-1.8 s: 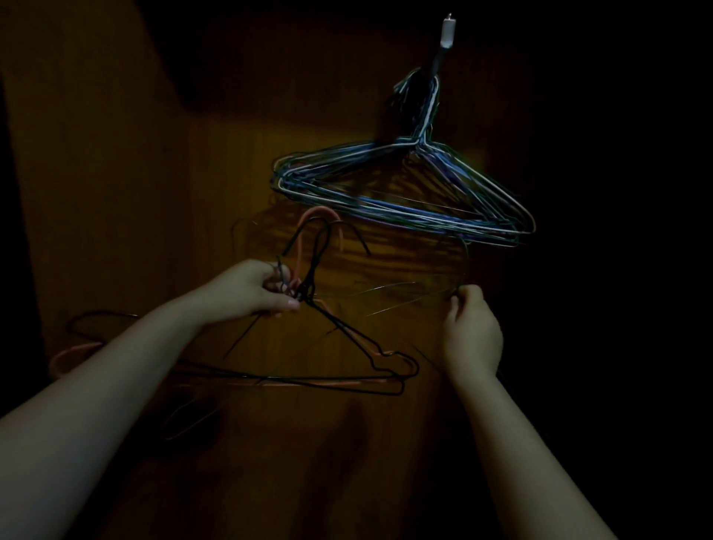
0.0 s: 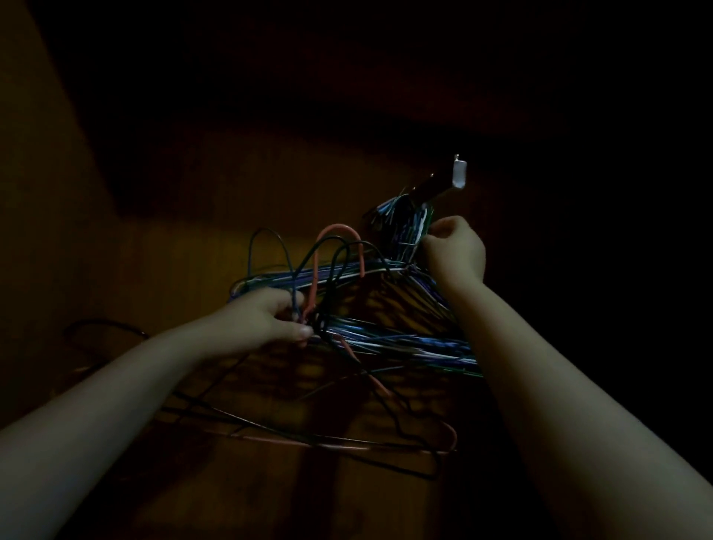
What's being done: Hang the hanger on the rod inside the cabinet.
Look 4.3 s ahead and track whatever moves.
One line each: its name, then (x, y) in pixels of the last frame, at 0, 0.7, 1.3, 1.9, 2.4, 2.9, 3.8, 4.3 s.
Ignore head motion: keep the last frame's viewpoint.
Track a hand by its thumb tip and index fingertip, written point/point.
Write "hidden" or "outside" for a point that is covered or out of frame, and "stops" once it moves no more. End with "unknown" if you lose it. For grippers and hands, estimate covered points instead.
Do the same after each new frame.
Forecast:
pink hanger: (284, 395) (284, 434) outside outside outside outside (302, 404) (322, 426)
black hanger: (295, 384) (285, 425) outside outside outside (452, 435) (387, 312) (395, 315)
black hanger: (284, 384) (272, 421) outside outside outside outside (308, 398) (327, 420)
thin gray-blue wire hanger: (278, 362) (279, 402) outside outside outside (314, 500) (340, 375) (353, 394)
left hand: (307, 328)/(307, 324) (308, 356)/(314, 354) (342, 524)/(349, 536) outside outside (313, 444)/(310, 444) (343, 327)/(334, 332) (358, 345)/(351, 351)
right hand: (431, 230)/(433, 222) (435, 260)/(436, 246) (348, 523)/(370, 503) outside/(426, 503) (442, 505)/(427, 480) (460, 364)/(458, 386) (413, 237)/(416, 251) (412, 252)/(413, 256)

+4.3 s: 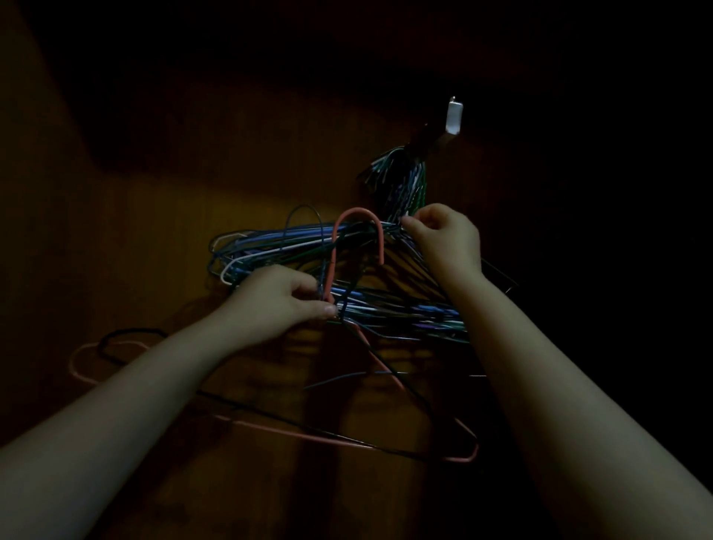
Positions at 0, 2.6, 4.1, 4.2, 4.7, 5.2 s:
pink hanger: (301, 384) (267, 445) (285, 409) (286, 425) outside outside
black hanger: (306, 379) (405, 223) (380, 275) (374, 280) hidden hidden
thin gray-blue wire hanger: (334, 354) (314, 405) (334, 376) (326, 388) (326, 511) outside
left hand: (341, 306)/(333, 311) (312, 354)/(301, 358) (330, 322)/(307, 333) (329, 329)/(301, 343) (324, 459)/(310, 478) (301, 502)/(313, 517)
right hand: (404, 212)/(405, 218) (464, 182)/(454, 196) (405, 211)/(410, 220) (401, 222)/(405, 225) (313, 473)/(322, 460) (371, 488)/(370, 490)

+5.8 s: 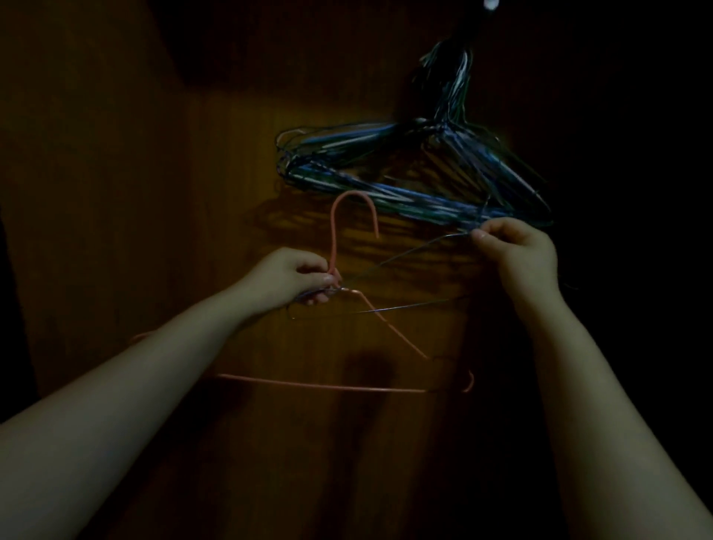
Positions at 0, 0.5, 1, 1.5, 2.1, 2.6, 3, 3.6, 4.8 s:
pink hanger: (317, 345) (333, 291) (347, 270) (355, 284) (360, 414) (379, 481) (402, 406) (425, 222) (418, 174)
thin gray-blue wire hanger: (457, 273) (434, 112) (420, 170) (430, 172) hidden hidden hidden hidden hidden
left hand: (330, 277)/(339, 281) (342, 237)/(352, 238) (358, 219)/(368, 220) (363, 227)/(372, 231) (354, 353)/(368, 355) (366, 394)/(374, 360) (361, 314)/(375, 295) (417, 160)/(428, 149) (371, 131)/(381, 126)
right hand: (471, 229)/(472, 236) (480, 88)/(478, 92) (449, 96)/(450, 103) (452, 125)/(452, 120) (357, 361)/(369, 347) (375, 370)/(374, 361) (416, 316)/(406, 308) (485, 146)/(475, 156) (447, 104)/(448, 110)

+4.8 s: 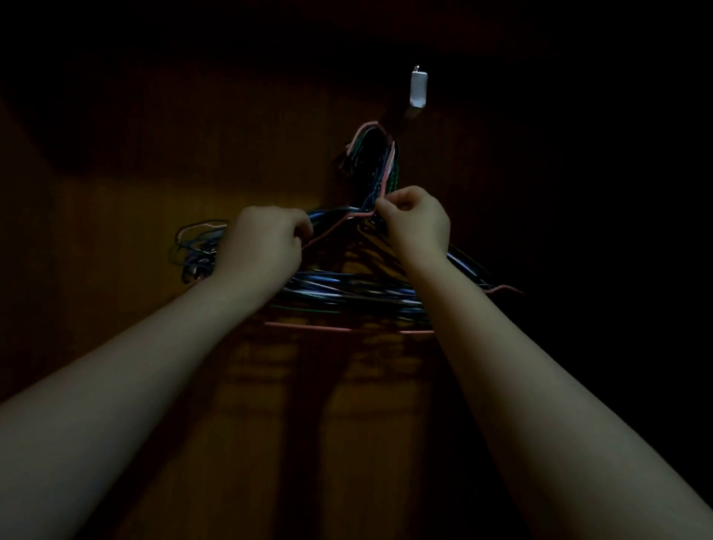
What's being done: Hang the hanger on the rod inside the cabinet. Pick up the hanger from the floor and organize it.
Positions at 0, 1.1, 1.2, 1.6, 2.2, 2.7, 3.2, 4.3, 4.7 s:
pink hanger: (356, 278) (321, 295) (321, 295) hidden hidden hidden hidden hidden hidden
left hand: (296, 226)/(309, 219) (587, 371)/(591, 342) (706, 466)/(700, 424) unknown
right hand: (380, 193)/(382, 199) outside outside unknown

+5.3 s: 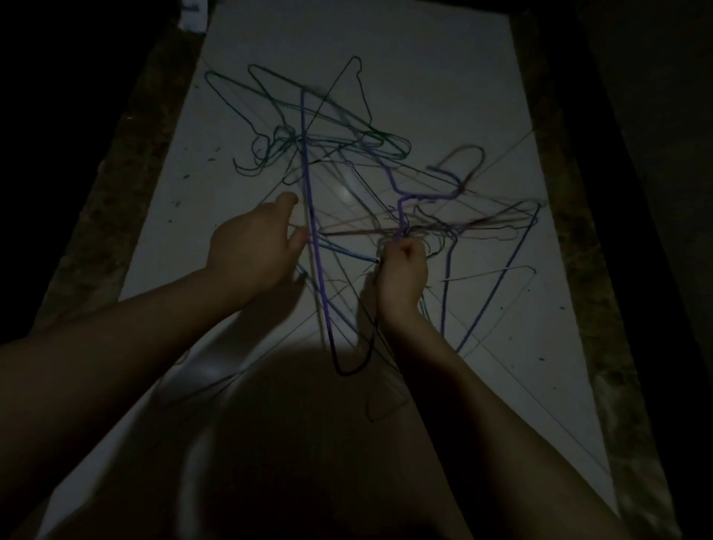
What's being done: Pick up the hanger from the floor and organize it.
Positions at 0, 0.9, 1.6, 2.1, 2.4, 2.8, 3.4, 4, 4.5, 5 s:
purple hanger: (354, 228) (356, 223) (361, 246) (391, 237) (358, 256) (337, 240) (288, 260) (248, 254) (266, 252) (304, 254)
dark green wire hanger: hidden hidden (318, 264) (318, 264) (318, 264) (318, 264) (318, 264) (316, 273) (300, 256) (313, 250)
left hand: (304, 218)/(292, 190) (298, 207)/(294, 186) (341, 229)/(335, 200) (348, 225)/(342, 201) (337, 215)/(329, 193) (344, 212)/(344, 204) (323, 222)/(327, 216) (304, 232)/(306, 227) (307, 216)/(312, 208) (313, 219)/(320, 206)
right hand: (390, 247)/(388, 256) (386, 230)/(384, 230) (373, 254)/(380, 250) (386, 208)/(378, 211) (366, 236)/(363, 238) (350, 234)/(346, 234) (365, 256)/(358, 257) (355, 267)/(346, 274) (324, 243)/(314, 239) (322, 245)/(313, 238)

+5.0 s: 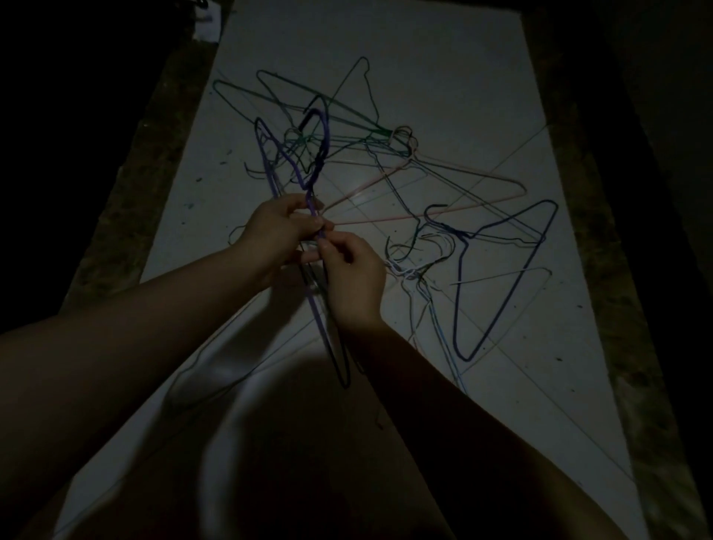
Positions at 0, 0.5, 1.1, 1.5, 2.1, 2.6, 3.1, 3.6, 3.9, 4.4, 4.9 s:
purple hanger: (303, 245) (328, 256) (312, 246) (306, 248) (334, 266) (341, 267) (338, 271) (319, 262) (320, 260) (318, 259) (334, 269)
dark green wire hanger: (316, 245) (340, 256) (327, 249) (318, 248) (343, 266) (352, 267) (349, 269) (329, 261) (329, 260) (327, 258) (342, 269)
white hanger: hidden (404, 295) (399, 299) (383, 241) (348, 249) (354, 252) (354, 251) (333, 248) (334, 246) (332, 245) (350, 255)
light blue hanger: (388, 312) (388, 312) (388, 312) (388, 312) (388, 312) (388, 312) (395, 315) (391, 310) (395, 305) (395, 282) (371, 262)
left hand: (319, 216)/(325, 203) (334, 227)/(340, 218) (321, 226)/(324, 218) (320, 223)/(322, 215) (342, 241)/(348, 229) (351, 244)/(358, 224) (352, 247)/(360, 228) (332, 237)/(339, 222) (330, 235)/(338, 217) (328, 232)/(336, 213) (351, 236)/(354, 220)
right hand: (327, 241)/(318, 236) (401, 271)/(405, 267) (395, 277)/(392, 280) (383, 233)/(380, 238) (342, 228)/(338, 230) (364, 232)/(352, 232) (421, 288)/(426, 291) (436, 288)/(429, 289) (433, 278)/(425, 282) (422, 250)/(420, 257) (368, 235)/(358, 235)

